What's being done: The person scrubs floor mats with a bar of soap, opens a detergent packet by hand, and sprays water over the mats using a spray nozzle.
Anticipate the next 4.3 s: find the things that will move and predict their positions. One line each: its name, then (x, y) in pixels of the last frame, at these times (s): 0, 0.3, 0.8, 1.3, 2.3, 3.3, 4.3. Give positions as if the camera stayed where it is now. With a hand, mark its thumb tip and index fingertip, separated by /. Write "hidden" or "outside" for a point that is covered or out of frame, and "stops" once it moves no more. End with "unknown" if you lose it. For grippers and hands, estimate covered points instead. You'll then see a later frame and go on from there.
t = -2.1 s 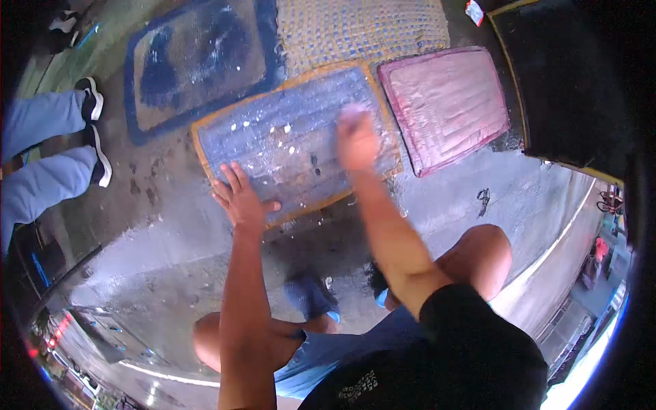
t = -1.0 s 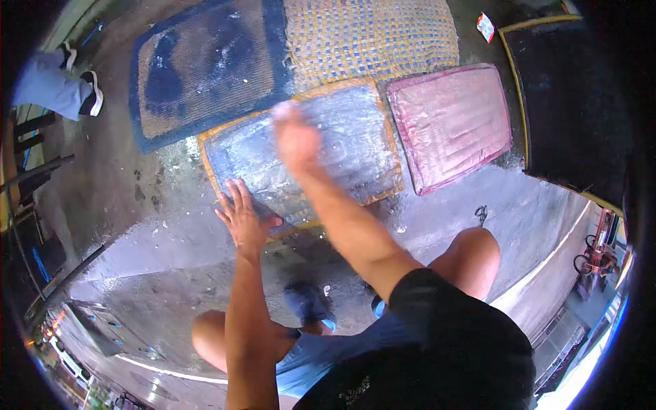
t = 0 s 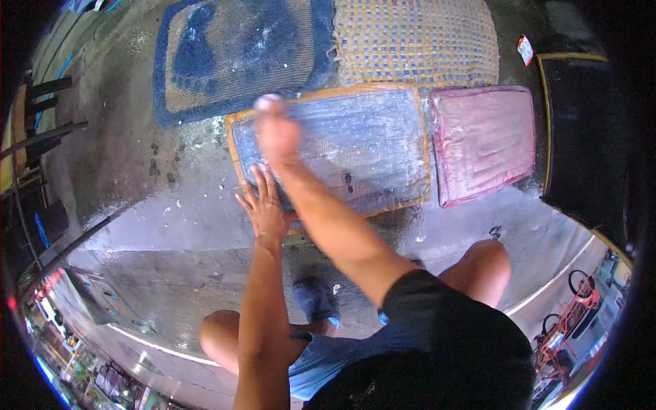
pale pink soap bar: (269, 106) (315, 96) (254, 107) (245, 202) (344, 166) (575, 344) hidden
left hand: (294, 211)/(263, 168) (302, 217)/(264, 167) (298, 220)/(253, 202) (286, 232)/(264, 222) (269, 230)/(263, 236) (97, 392)/(102, 393) unknown
right hand: (264, 113)/(272, 106) (303, 107)/(317, 104) (250, 131)/(260, 109) (246, 207)/(253, 194) (336, 175)/(345, 170) (572, 348)/(578, 334) unknown

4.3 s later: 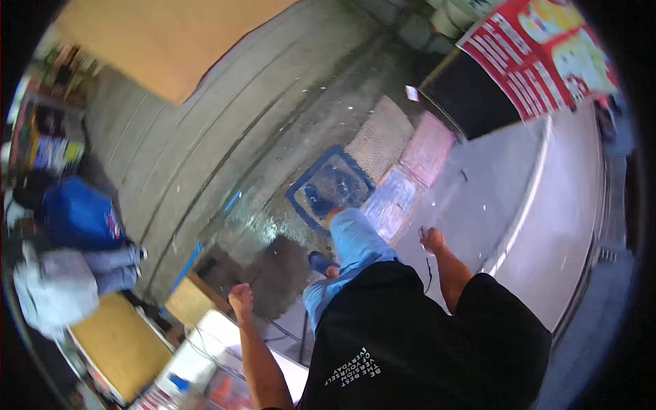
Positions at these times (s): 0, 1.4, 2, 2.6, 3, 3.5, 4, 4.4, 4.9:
pale pink soap bar: (423, 235) (347, 175) (368, 145) (362, 165) (353, 178) (387, 159) (364, 193) (294, 203) (381, 186)
yellow and blue woven mat: (379, 138) (379, 138) (379, 138) (379, 138) (379, 138) (384, 143) (367, 179) (323, 196) (352, 185)
left hand: (247, 286)/(249, 286) (413, 44)/(410, 43) (421, 68)/(420, 67) (416, 98)/(415, 95) (397, 115)/(408, 114) (404, 133)/(401, 130) (388, 172)/(384, 173) (392, 161)/(398, 166) (393, 166)/(396, 168)
right hand: (419, 239)/(425, 232) (345, 165)/(340, 176) (365, 138)/(365, 148) (359, 157)/(358, 166) (349, 170)/(351, 178) (383, 146)/(384, 160) (365, 182)/(363, 190) (302, 201)/(294, 204) (382, 181)/(377, 186)

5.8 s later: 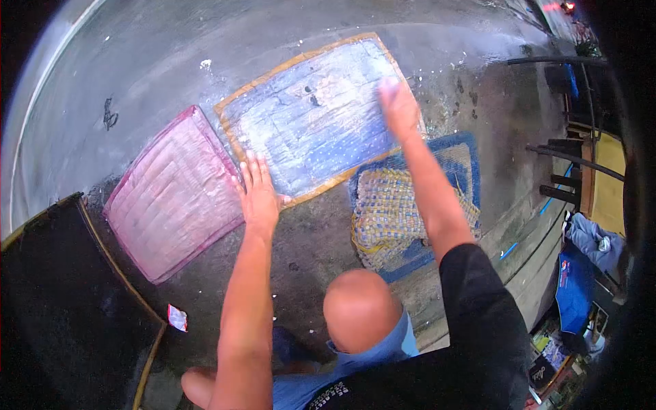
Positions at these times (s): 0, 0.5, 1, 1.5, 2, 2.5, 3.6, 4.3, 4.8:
pale pink soap bar: (388, 90) (374, 32) (385, 39) (378, 50) (366, 99) (227, 97) (228, 93) (227, 143) (270, 190)
right hand: (380, 89)/(390, 92) (365, 32)/(384, 36) (376, 35)/(392, 43) (371, 50)/(389, 60) (359, 97)/(371, 103) (225, 106)/(242, 92) (225, 99)/(240, 87) (223, 154)/(236, 137) (263, 202)/(279, 188)

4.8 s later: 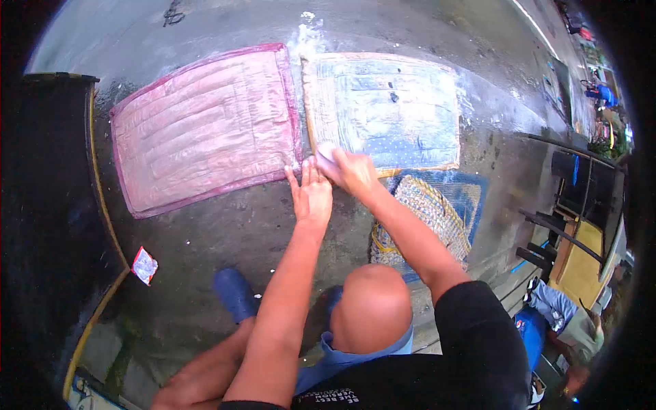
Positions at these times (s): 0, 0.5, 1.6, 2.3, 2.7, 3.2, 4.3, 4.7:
pale pink soap bar: (328, 156) (385, 152) (412, 140) (379, 107) (365, 56) (385, 46) (311, 111) (318, 83)
left hand: (324, 183)/(316, 166) (294, 186)/(304, 176) (348, 161)/(351, 101) (349, 157)/(351, 96) (348, 157)/(348, 97) (344, 156)/(346, 94) (317, 170)/(315, 154) (283, 109)/(286, 97)
right hand: (319, 165)/(336, 158) (376, 151)/(388, 155) (402, 145)/(409, 145) (376, 113)/(382, 110) (364, 59)/(376, 62) (376, 46)/(391, 49) (308, 119)/(320, 113) (314, 96)/(326, 91)

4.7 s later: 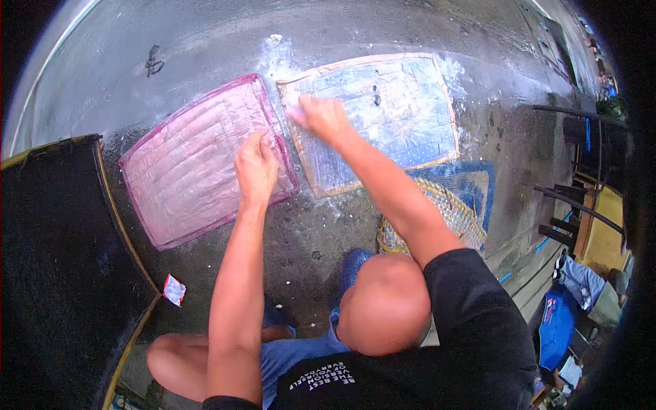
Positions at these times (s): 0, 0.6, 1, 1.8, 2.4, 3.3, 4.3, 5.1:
pale pink soap bar: (295, 106) (369, 152) (374, 103) (451, 69) (409, 139) (311, 182) (438, 114) (454, 143)
light blue mat with orange border: (371, 121) (371, 121) (371, 121) (371, 121) (371, 121) (373, 118) (395, 133) (388, 91)
left hand: (262, 142)/(264, 130) (339, 171)/(315, 112) (341, 173)/(314, 112) (339, 169)/(314, 109) (341, 169)/(315, 108) (294, 93)/(284, 79) (403, 124)/(392, 117) (326, 155)/(334, 148)
right hand: (293, 120)/(304, 112) (378, 146)/(389, 147) (368, 106)/(378, 113) (445, 64)/(456, 77) (404, 141)/(415, 146) (306, 192)/(314, 180) (436, 94)/(426, 47) (463, 132)/(463, 132)

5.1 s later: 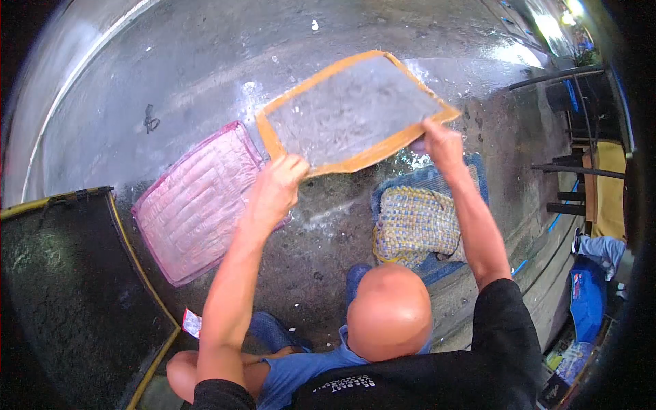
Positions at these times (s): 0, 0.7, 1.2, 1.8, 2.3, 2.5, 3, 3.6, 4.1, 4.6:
pale pink soap bar: (420, 145) (339, 145) (347, 149) (398, 87) (373, 65) (342, 66) (388, 67) (278, 142) (309, 169) (289, 165)
light blue mat with orange border: (351, 113) (342, 131) stops
left hand: (295, 180)/(300, 173) (309, 198)/(285, 160) stops
right hand: (427, 131)/(426, 131) (334, 153)/(347, 149) (340, 157)/(351, 150) (390, 85)/(398, 93) (366, 64)/(374, 60) (331, 71)/(340, 70) (380, 65)/(394, 72) (278, 145)/(288, 133) (306, 178)/(317, 165) (288, 174)/(295, 160)

